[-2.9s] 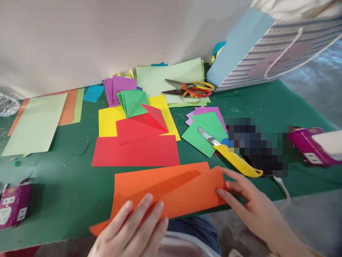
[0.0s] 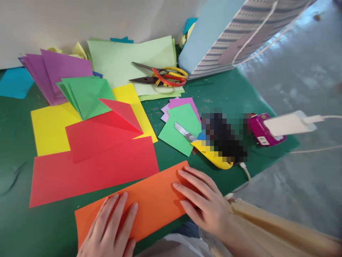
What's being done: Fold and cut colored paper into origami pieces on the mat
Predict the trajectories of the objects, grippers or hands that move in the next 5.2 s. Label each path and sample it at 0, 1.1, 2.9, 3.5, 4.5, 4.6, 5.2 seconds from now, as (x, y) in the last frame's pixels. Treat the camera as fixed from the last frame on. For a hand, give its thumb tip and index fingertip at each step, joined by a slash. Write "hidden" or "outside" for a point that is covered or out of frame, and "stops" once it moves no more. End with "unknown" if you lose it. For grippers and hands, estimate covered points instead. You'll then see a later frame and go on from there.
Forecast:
orange paper sheet: (142, 206) (142, 203) (150, 211) (148, 210) (151, 207) (152, 207) (150, 209)
left hand: (127, 232)/(134, 205) (124, 229)/(135, 205) (134, 246)/(136, 211) (133, 243)/(137, 210) (129, 237)/(138, 211) stops
right hand: (186, 198)/(176, 185) (185, 196)/(176, 184) (182, 201)/(174, 191) (156, 223)/(147, 214) (145, 243)/(148, 256) (151, 238)/(152, 252) (178, 224)/(174, 236)

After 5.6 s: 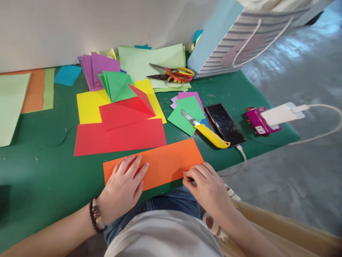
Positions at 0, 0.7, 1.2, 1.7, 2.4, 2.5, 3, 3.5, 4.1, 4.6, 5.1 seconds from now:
orange paper sheet: (158, 167) (155, 166) (156, 168) (158, 169) (157, 173) (158, 173) (157, 174) (157, 173) (151, 167) (155, 112) (160, 122)
left hand: (140, 179)/(148, 165) (140, 178)/(147, 164) (136, 181)/(149, 167) (132, 175)/(148, 167) (138, 174)/(149, 170) (138, 173)/(149, 170) (136, 170)/(150, 170) (136, 171)/(150, 170) (140, 204)/(147, 176) (127, 155)/(133, 146) (132, 107)/(126, 97)
right hand: (189, 173)/(188, 181) (213, 167)/(211, 171) (177, 180)/(176, 184) (147, 192)/(144, 195) (124, 200)/(123, 202) (121, 200)/(118, 201) (111, 206)/(108, 209) (114, 203)/(111, 206) (196, 175)/(196, 162) (213, 152)/(223, 121) (206, 132)/(202, 126)

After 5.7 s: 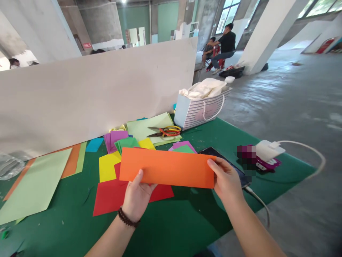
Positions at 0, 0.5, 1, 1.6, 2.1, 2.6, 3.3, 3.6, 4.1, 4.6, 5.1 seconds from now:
yellow utility knife: (211, 183) (211, 183) (211, 183) (211, 183) (211, 183) (211, 183) (207, 173) (215, 185) (212, 202) (216, 212) (218, 221)
orange paper sheet: (167, 168) (171, 168) (163, 176) (160, 177) (157, 185) (138, 201) (142, 207) (142, 205) (145, 208) (144, 214) (145, 216)
left hand: (140, 168)/(139, 159) (128, 162)/(124, 150) (124, 168)/(123, 156) (120, 168)/(117, 156) (125, 182)/(122, 171) (137, 184)/(141, 178) (145, 194)/(147, 180) (144, 199)/(150, 185) (144, 203)/(151, 188) (175, 225)/(189, 222) (174, 226)/(191, 225)
right hand: (209, 160)/(209, 159) (215, 159)/(215, 158) (210, 157)/(211, 149) (204, 153)/(203, 151) (202, 166)/(197, 156) (199, 151)/(190, 166) (214, 180)/(208, 169) (220, 186)/(215, 185) (219, 206)/(208, 198) (225, 218)/(208, 210) (228, 229)/(209, 218)

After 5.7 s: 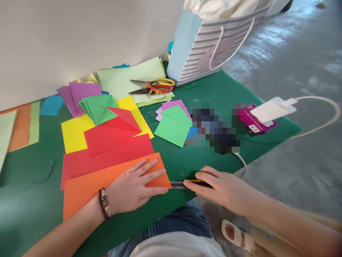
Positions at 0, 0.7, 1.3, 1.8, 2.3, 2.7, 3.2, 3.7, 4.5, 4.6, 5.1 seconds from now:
yellow utility knife: (193, 183) (195, 186) (194, 187) (205, 180) (203, 180) (204, 180) (205, 182) (206, 186) stops
orange paper sheet: (119, 189) (118, 190) (118, 190) (129, 186) stops
left hand: (151, 193)/(168, 192) (152, 194)/(168, 191) (152, 194)/(168, 190) (158, 189)/(171, 189) (157, 194)/(173, 189) stops
right hand: (202, 189)/(184, 182) (200, 190)/(185, 183) (200, 191)/(186, 185) (209, 182)/(196, 177) (207, 183)/(195, 177) (207, 184)/(195, 179) (210, 187)/(198, 181) (208, 189)/(196, 183) stops

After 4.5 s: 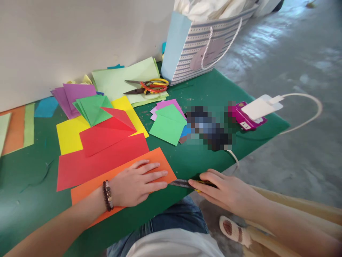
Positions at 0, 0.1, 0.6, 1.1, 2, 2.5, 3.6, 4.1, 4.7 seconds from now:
yellow utility knife: (197, 185) (196, 184) (195, 184) (195, 186) (191, 185) stops
left hand: (151, 191)/(167, 185) (150, 191)/(167, 187) (152, 191)/(168, 186) (151, 189)/(168, 181) (150, 192)/(165, 187) (150, 191)/(166, 184) (150, 193)/(165, 183) (153, 192)/(160, 183) (143, 194)/(156, 189)
right hand: (201, 188)/(190, 182) (200, 188)/(190, 182) (200, 187)/(190, 181) (199, 189)/(189, 182) (192, 188)/(184, 180) (196, 188)/(184, 181) (196, 188)/(185, 183) (192, 188)/(181, 181) (191, 189)/(183, 179)

